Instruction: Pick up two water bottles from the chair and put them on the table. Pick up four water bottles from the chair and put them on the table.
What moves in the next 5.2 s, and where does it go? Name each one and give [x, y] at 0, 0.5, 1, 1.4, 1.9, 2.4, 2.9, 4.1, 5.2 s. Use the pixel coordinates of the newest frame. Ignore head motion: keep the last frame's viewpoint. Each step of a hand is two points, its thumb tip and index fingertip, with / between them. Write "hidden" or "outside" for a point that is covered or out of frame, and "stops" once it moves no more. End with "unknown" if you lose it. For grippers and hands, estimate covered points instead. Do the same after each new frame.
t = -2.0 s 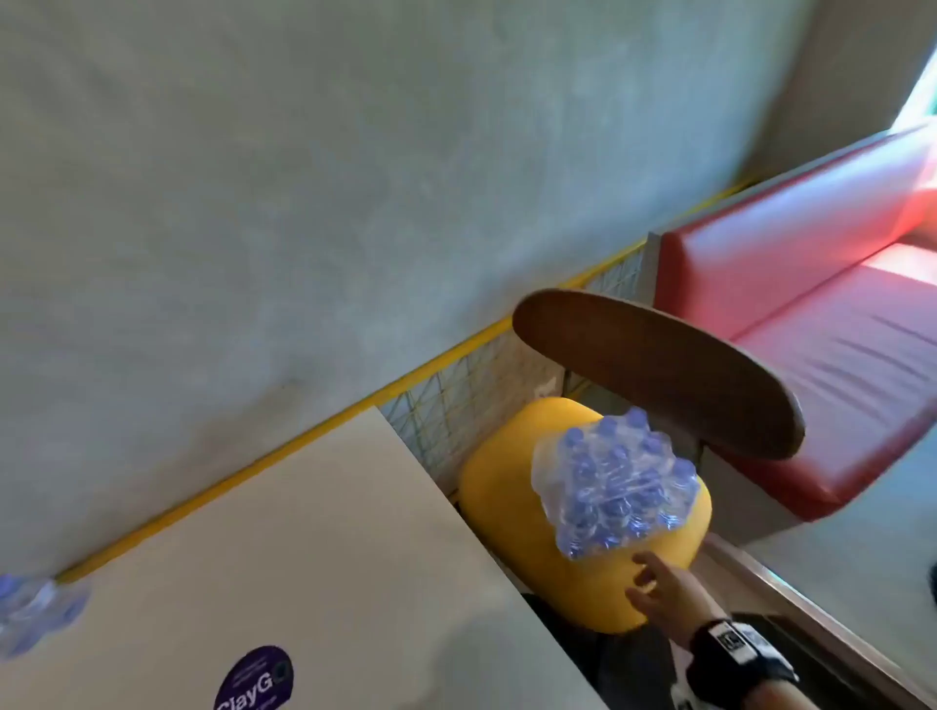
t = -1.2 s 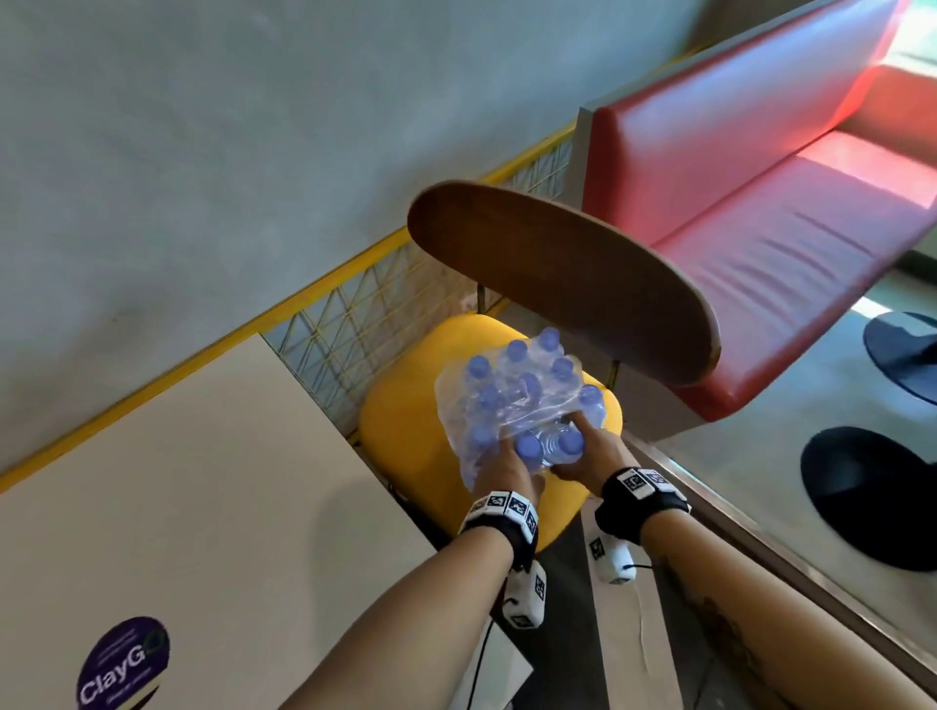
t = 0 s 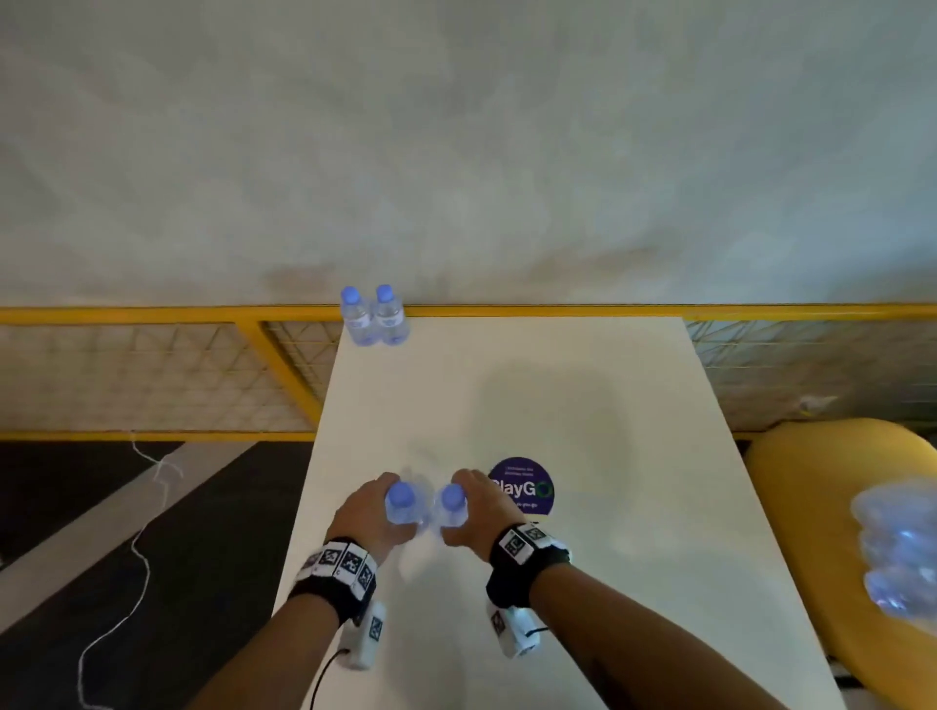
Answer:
small blue-capped water bottle: [406, 504] [389, 499] [381, 495] stops
small blue-capped water bottle: [451, 505] [435, 502] [424, 498] stops
small blue-capped water bottle: hidden hidden hidden hidden outside outside [672, 601] [378, 543] hidden
small blue-capped water bottle: hidden hidden hidden hidden outside outside [864, 676] [416, 549] hidden
left hand: [421, 526]/[404, 502] [405, 527]/[386, 475] [647, 632]/[630, 605] outside/[935, 645] outside/[911, 575] outside [712, 647]/[681, 603] [388, 565]/[380, 562] outside
right hand: [445, 534]/[454, 498] [424, 536]/[440, 477] [731, 625]/[737, 613] outside outside outside [823, 707]/[829, 661] [415, 571]/[440, 534] outside

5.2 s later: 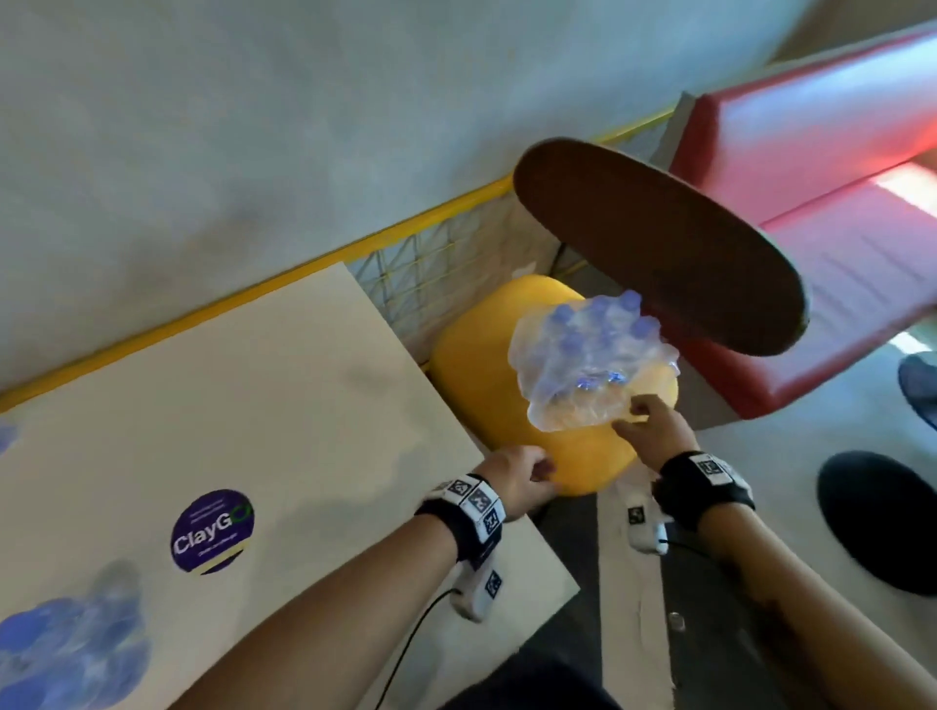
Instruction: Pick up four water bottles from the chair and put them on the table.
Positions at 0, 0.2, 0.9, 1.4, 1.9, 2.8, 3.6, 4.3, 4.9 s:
small blue-capped water bottle: hidden hidden [574, 385] [402, 500] [129, 579] [164, 569] [128, 594] stops
small blue-capped water bottle: hidden hidden [610, 388] [510, 502] [196, 611] [162, 636] hidden hidden hidden
small blue-capped water bottle: hidden hidden hidden hidden hidden hidden hidden [638, 345] [623, 356]
left hand: [563, 488]/[553, 476] [615, 426]/[582, 400] [592, 402]/[578, 368] [409, 533]/[384, 498] [90, 636]/[59, 622] [87, 634]/[86, 601] [238, 528]/[249, 515] [611, 402]/[590, 392] [587, 347]/[566, 349]
right hand: [615, 426]/[633, 409] [620, 389]/[640, 368] [602, 404]/[611, 373] [490, 541]/[499, 490] [159, 679]/[155, 617] [107, 705]/[105, 597] [335, 544]/[345, 515] [617, 368]/[652, 351] [604, 371]/[627, 350]

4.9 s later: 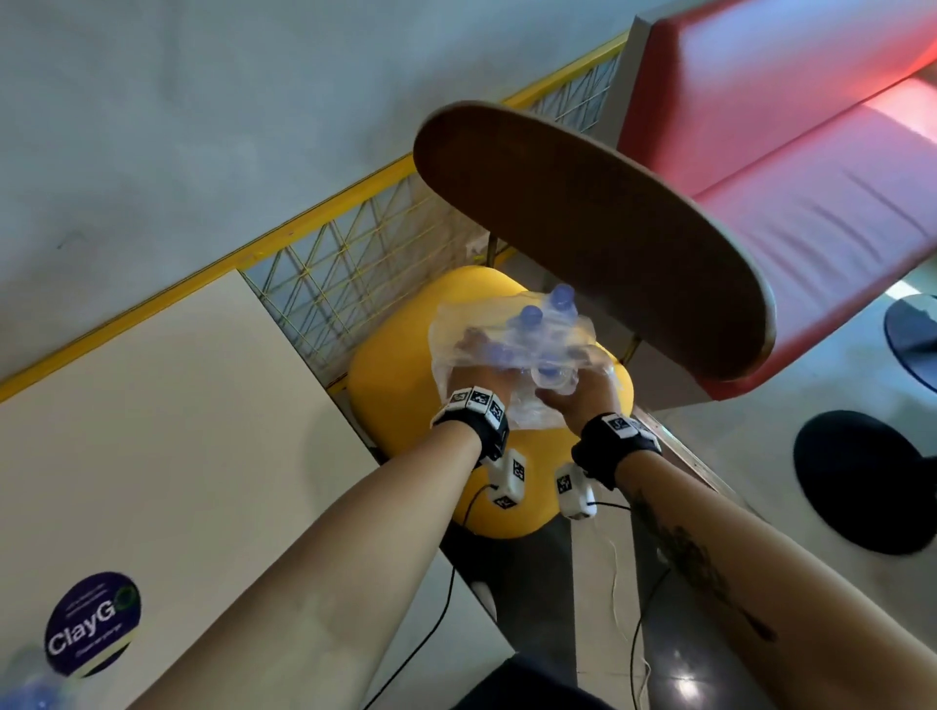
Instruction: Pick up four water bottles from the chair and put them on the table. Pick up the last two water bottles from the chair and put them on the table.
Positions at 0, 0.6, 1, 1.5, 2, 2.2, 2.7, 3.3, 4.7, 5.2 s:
small blue-capped water bottle: [495, 356] [422, 515] [21, 699] outside outside outside outside stops
small blue-capped water bottle: [558, 373] [538, 500] [233, 651] outside outside outside hidden hidden hidden hidden
small blue-capped water bottle: [529, 329] [529, 329] [529, 329] [529, 329] [529, 329] [529, 329] [529, 329] [529, 329] [518, 371] [443, 461]
small blue-capped water bottle: [559, 312] [559, 312] [559, 312] [559, 312] [559, 312] [559, 312] [559, 312] [559, 312] [547, 352] [547, 465]
left hand: [515, 368]/[494, 367] [443, 539]/[419, 481] outside/[31, 660] outside outside outside [23, 694]/[38, 652] [508, 516]/[497, 458] [549, 388]/[528, 399] [472, 455]/[448, 476]
right hand: [537, 393]/[564, 363] [530, 530]/[541, 493] [240, 695]/[239, 629] outside outside/[8, 685] outside/[2, 692] [208, 673]/[205, 661] [543, 413]/[568, 390] [549, 386]/[544, 384] [538, 457]/[544, 476]

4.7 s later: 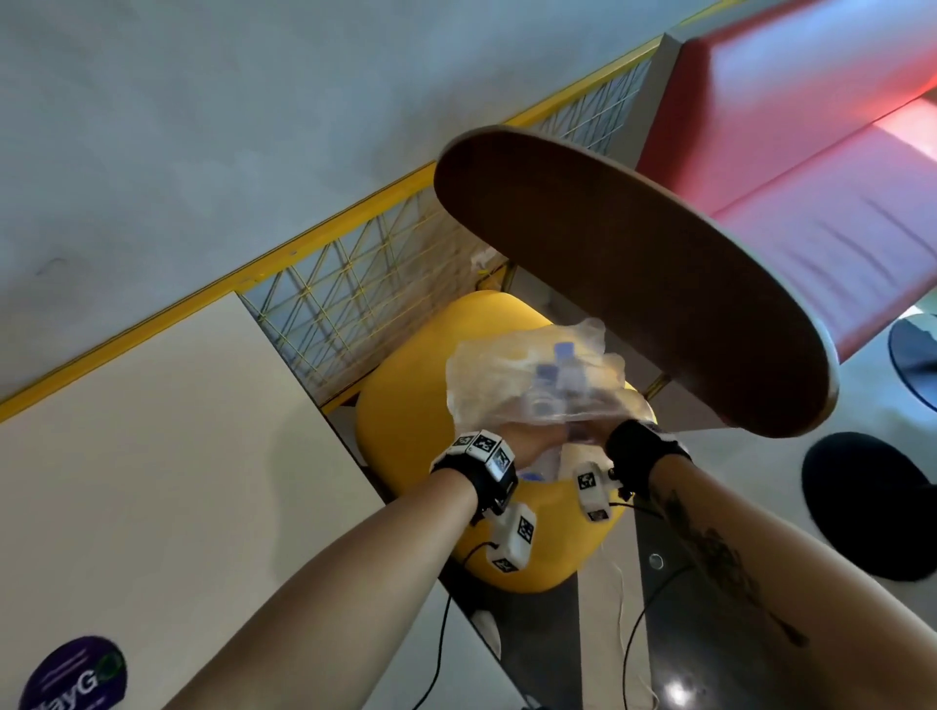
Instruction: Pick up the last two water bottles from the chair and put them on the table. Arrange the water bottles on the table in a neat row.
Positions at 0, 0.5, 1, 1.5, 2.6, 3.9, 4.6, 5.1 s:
small blue-capped water bottle: [543, 414] [468, 528] outside outside outside outside stops
small blue-capped water bottle: [572, 392] [580, 527] outside outside outside outside stops
left hand: [580, 437]/[554, 445] [507, 528]/[472, 538] outside outside outside outside outside outside
right hand: [572, 427]/[568, 424] [568, 514]/[573, 533] outside/[358, 704] outside outside outside outside outside

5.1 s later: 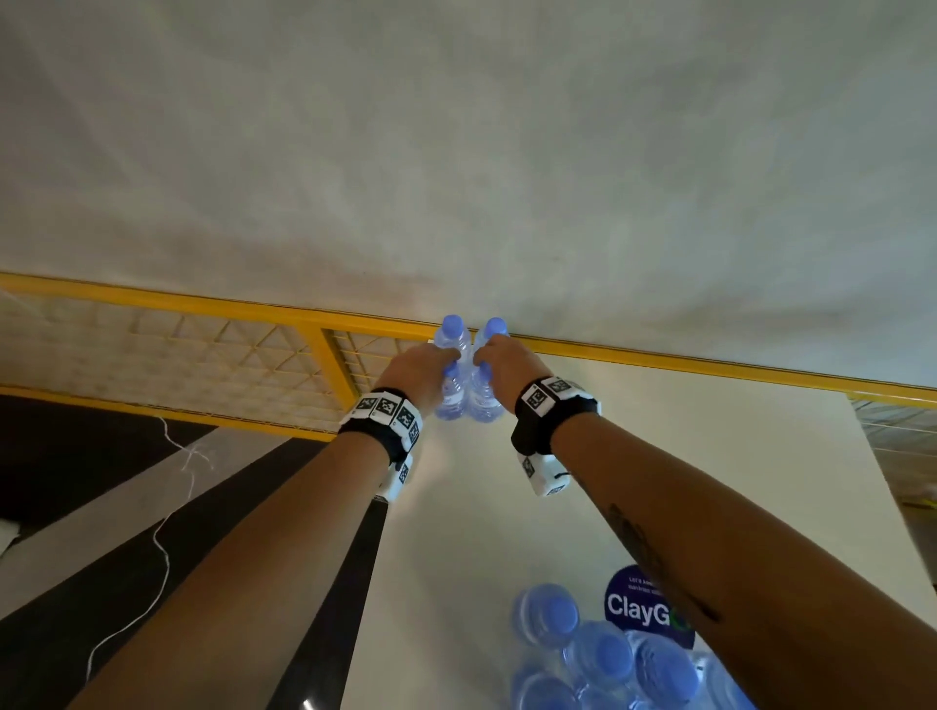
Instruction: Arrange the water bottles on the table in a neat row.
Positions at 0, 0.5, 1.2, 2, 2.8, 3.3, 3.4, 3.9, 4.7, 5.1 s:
small blue-capped water bottle: [449, 389] [450, 385] [438, 371] stops
small blue-capped water bottle: [546, 615] [546, 615] [546, 615] [551, 518] [528, 358] [533, 348] stops
small blue-capped water bottle: [542, 692] [542, 692] [542, 692] [542, 618] [535, 405] [528, 399] [529, 397] [538, 401] stops
small blue-capped water bottle: [600, 653] [600, 653] [600, 653] [600, 653] [600, 653] [600, 653] [600, 653] [600, 653] [613, 662] [631, 548]
small blue-capped water bottle: outside outside outside outside outside outside outside outside outside [593, 626]
left hand: [449, 370]/[450, 370] [437, 371]/[453, 347] [535, 553]/[535, 525] [561, 520]/[551, 503] [527, 349]/[526, 352] [521, 352]/[526, 348] [522, 354]/[527, 350] [556, 392]/[558, 377] [602, 664]/[618, 643] [634, 543]/[627, 531]
right hand: [487, 373]/[484, 379] [490, 370]/[482, 366] [558, 635]/[542, 587] [554, 627]/[567, 618] [543, 383]/[547, 381] [535, 372]/[539, 371] [536, 373]/[540, 370] [585, 493]/[590, 457] outside [648, 652]/[628, 633]

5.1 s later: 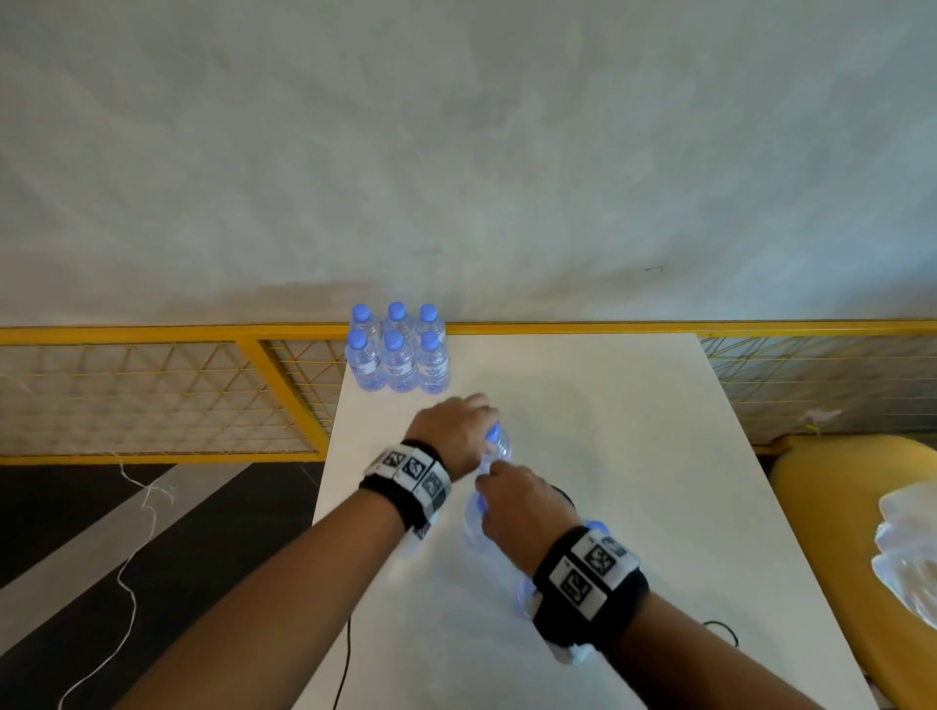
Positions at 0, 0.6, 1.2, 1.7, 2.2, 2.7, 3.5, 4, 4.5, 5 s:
small blue-capped water bottle: [495, 445] [465, 348] [461, 331] [460, 328] [461, 324] [461, 324] [461, 324] hidden hidden hidden
small blue-capped water bottle: [482, 517] [469, 404] [462, 371] [461, 367] [472, 366] stops
small blue-capped water bottle: [535, 539] [535, 539] [535, 539] [535, 539] [535, 539] [543, 543] [514, 375] [499, 345] [494, 339] [496, 335]
small blue-capped water bottle: [546, 590] [546, 590] [546, 590] [546, 590] [546, 590] [539, 592] [520, 429] [513, 383] [502, 372] [496, 371]
left hand: [493, 439]/[489, 431] [464, 340]/[465, 331] [452, 328]/[451, 327] [452, 329]/[454, 326] [500, 414]/[505, 405] [533, 553]/[544, 541] [511, 364]/[513, 357] [494, 329]/[503, 326] [485, 326]/[495, 330] [482, 330]/[495, 320]
right hand: [496, 501]/[486, 496] [474, 379]/[472, 378] [466, 343]/[465, 343] [463, 344]/[463, 343] [499, 461]/[507, 438] [563, 597]/[546, 581] [528, 413]/[530, 408] [516, 356]/[520, 356] [504, 344]/[508, 346] [503, 357]/[503, 345]

